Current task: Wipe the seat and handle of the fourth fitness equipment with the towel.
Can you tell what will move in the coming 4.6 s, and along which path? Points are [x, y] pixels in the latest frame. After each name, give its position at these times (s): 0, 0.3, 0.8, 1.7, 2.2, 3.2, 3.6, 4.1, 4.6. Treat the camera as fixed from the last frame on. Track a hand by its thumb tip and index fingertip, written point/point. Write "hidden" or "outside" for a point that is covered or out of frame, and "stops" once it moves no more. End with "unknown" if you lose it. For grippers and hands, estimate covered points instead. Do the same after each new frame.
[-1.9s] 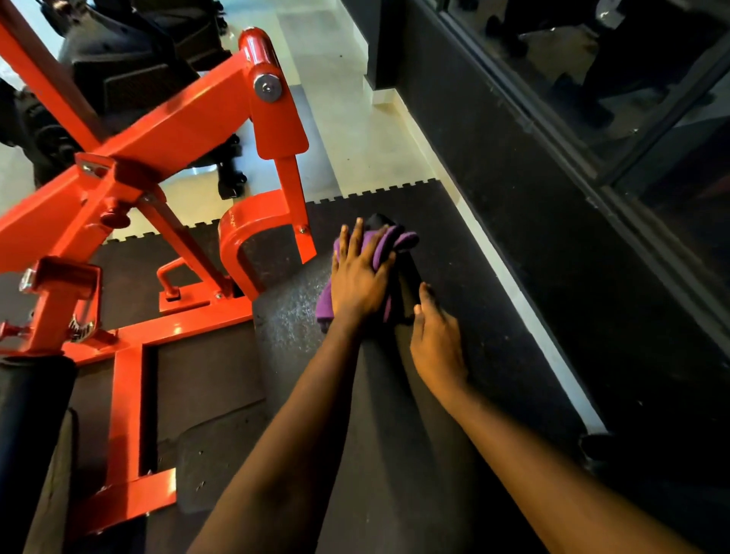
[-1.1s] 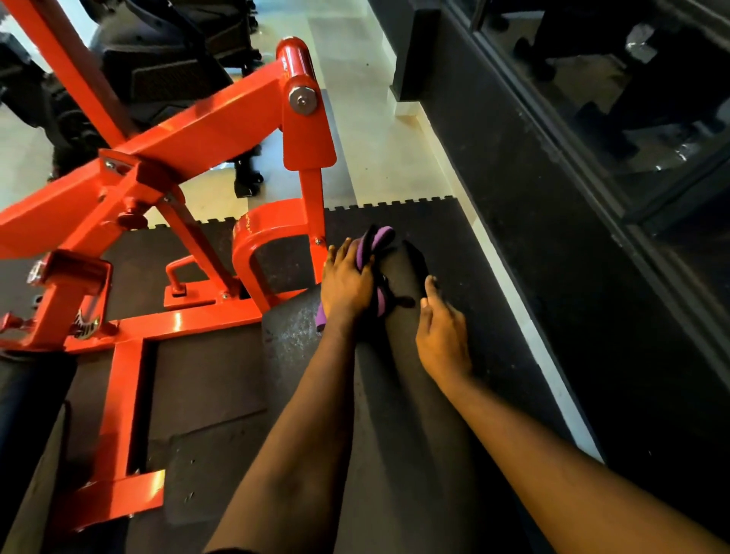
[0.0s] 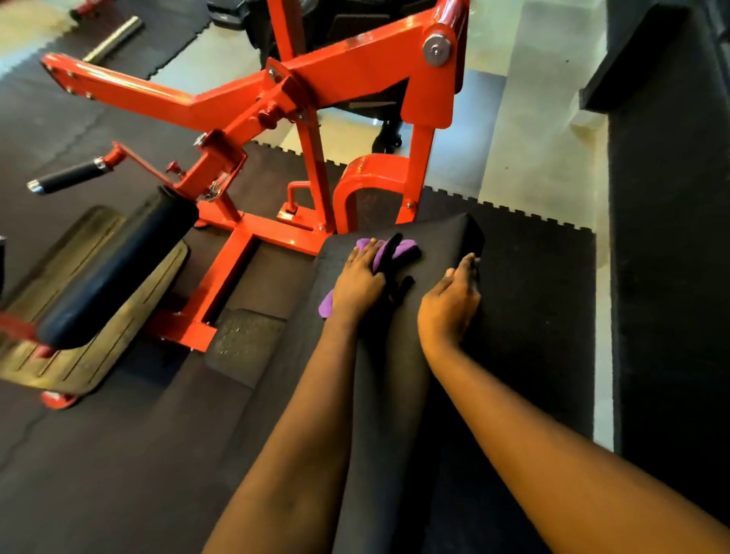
purple and black towel: [371, 270] [358, 328] [326, 432] [259, 473] [238, 441] [260, 389] [290, 430] [294, 414] [279, 354]
left hand: [380, 277]/[384, 236] [368, 344]/[375, 302] [335, 454]/[350, 395] [277, 500]/[286, 429] [237, 452]/[236, 407] [257, 403]/[262, 366] [311, 437]/[320, 388] [325, 397]/[325, 365] [307, 333]/[288, 310]
right hand: [452, 272]/[467, 259] [446, 279]/[459, 257] [420, 385]/[426, 348] [418, 440]/[424, 395] [418, 445]/[422, 397] [415, 446]/[421, 400] [411, 451]/[420, 404] [393, 345]/[398, 309] [382, 333]/[391, 298]

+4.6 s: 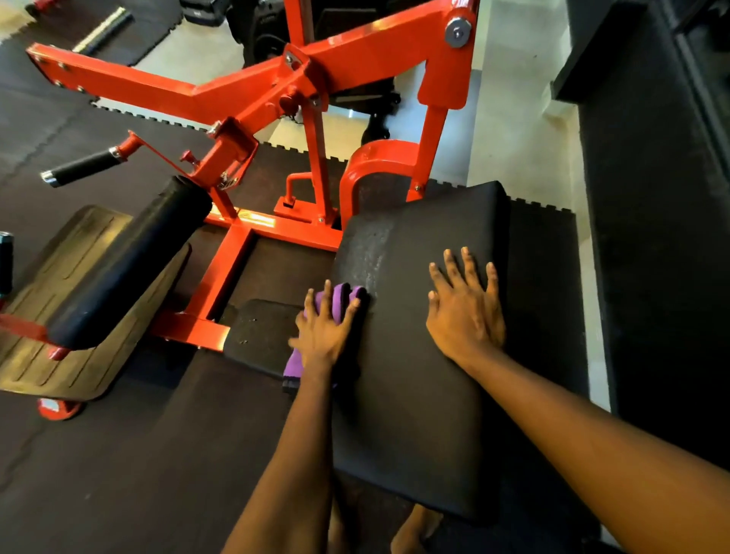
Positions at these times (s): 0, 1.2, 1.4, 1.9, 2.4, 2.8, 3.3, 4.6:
purple and black towel: [327, 326] [375, 274] [357, 310] [350, 296] [365, 265] [386, 221] [372, 219] [394, 217]
left hand: [356, 302]/[330, 284] [402, 265]/[402, 243] [382, 306]/[384, 279] [371, 292]/[374, 264] [382, 263]/[387, 234] [413, 213]/[413, 195] [383, 212]/[388, 193] [410, 215]/[414, 192]
right hand: [434, 292]/[437, 261] [445, 291]/[458, 257] [451, 289]/[466, 257] [456, 277]/[467, 250] [462, 239]/[476, 210] [462, 238]/[475, 211] [462, 238]/[474, 211] [478, 238]/[501, 210]

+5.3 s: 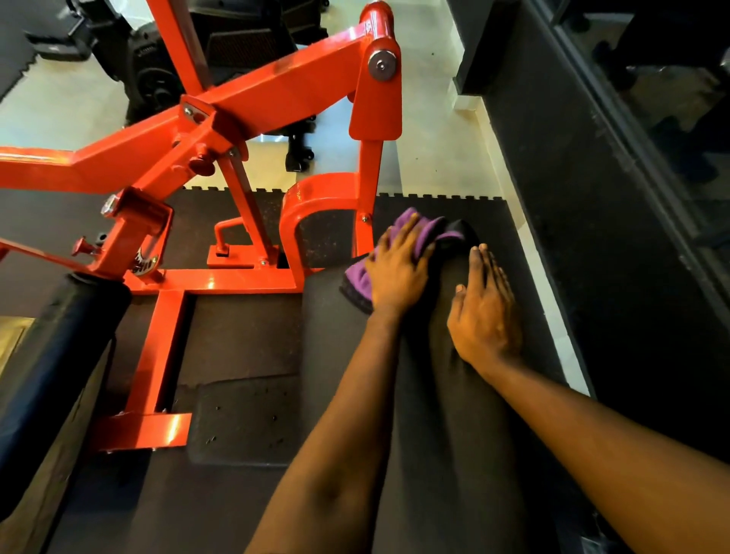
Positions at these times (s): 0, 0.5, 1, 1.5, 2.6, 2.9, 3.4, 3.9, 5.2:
purple and black towel: [401, 251] [307, 310] [309, 411] outside outside outside [423, 527] [349, 553] [324, 349]
left hand: [432, 246]/[424, 218] [315, 306]/[301, 288] [326, 408]/[303, 381] outside/[327, 539] outside outside outside outside [356, 455]/[327, 455]
right hand: [461, 289]/[480, 251] [460, 287]/[473, 253] [453, 294]/[456, 260] [448, 359]/[426, 360] outside outside outside outside [305, 355]/[292, 367]

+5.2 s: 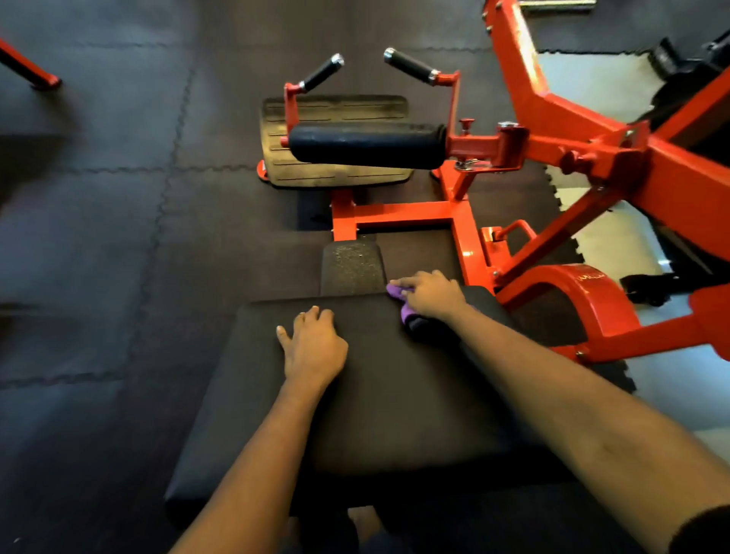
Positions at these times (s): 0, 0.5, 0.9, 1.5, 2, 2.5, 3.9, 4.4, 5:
purple and black towel: [417, 308] [471, 334] [532, 347] [270, 347] [523, 377] [250, 452] [286, 427] outside outside
left hand: [331, 331]/[331, 311] [335, 346]/[339, 330] [313, 358]/[318, 338] [163, 436]/[172, 415] [191, 427]/[201, 402] [139, 431]/[164, 413] [154, 434]/[179, 410] outside/[370, 473] outside
right hand: [409, 290]/[398, 283] [448, 312]/[435, 302] [529, 330]/[507, 318] [219, 370]/[209, 365] [488, 378]/[465, 347] [197, 492]/[189, 447] [237, 443]/[204, 421] outside/[405, 544] outside

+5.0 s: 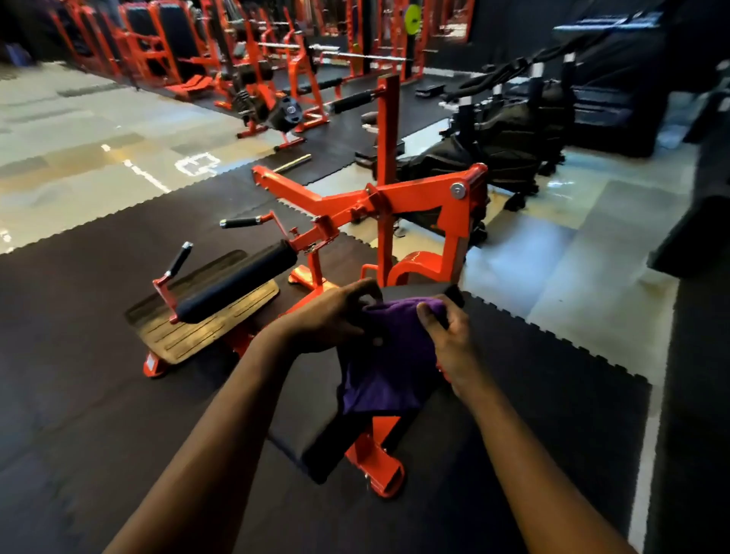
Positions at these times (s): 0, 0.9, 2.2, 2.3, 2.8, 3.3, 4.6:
purple and black towel: [390, 356] [291, 337] [313, 447] [314, 460] [337, 411] [377, 386] [452, 296]
left hand: [376, 339]/[384, 308] [225, 273]/[232, 264] [293, 391]/[301, 373] [314, 398]/[322, 378] [311, 390]/[326, 377] [316, 384]/[332, 370] [375, 324]/[380, 320]
right hand: [414, 301]/[412, 309] [380, 340]/[392, 344] [373, 427]/[370, 408] [384, 442]/[377, 429] [330, 393]/[364, 381] [359, 374]/[397, 381] [451, 283]/[462, 284]

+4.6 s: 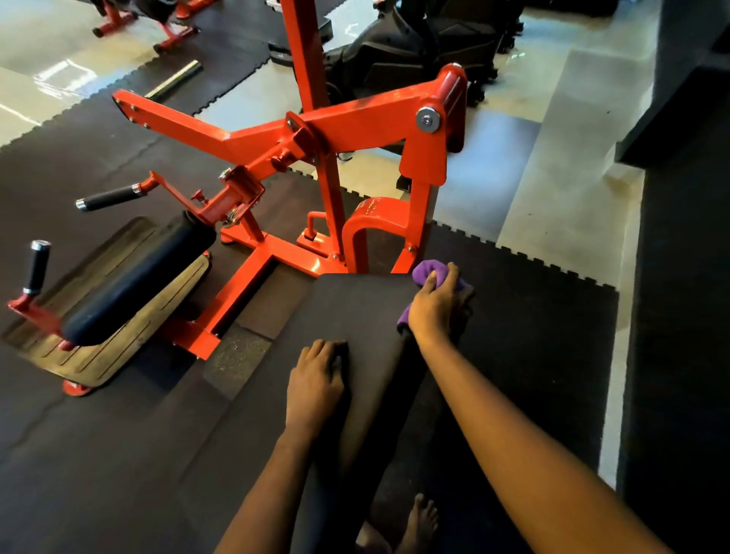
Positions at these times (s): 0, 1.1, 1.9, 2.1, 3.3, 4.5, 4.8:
purple and black towel: [436, 291] [406, 278] [336, 282] [336, 282] outside [201, 550] [171, 485]
left hand: [337, 362]/[343, 349] [332, 310]/[314, 311] [331, 312]/[311, 311] [331, 311]/[311, 311] outside [191, 547]/[196, 537] [169, 484]/[173, 480]
right hand: [434, 275]/[447, 269] [396, 273]/[390, 274] [331, 278]/[328, 281] [329, 282]/[337, 294] [179, 505]/[175, 522] [233, 495]/[220, 467] [235, 488]/[222, 464]

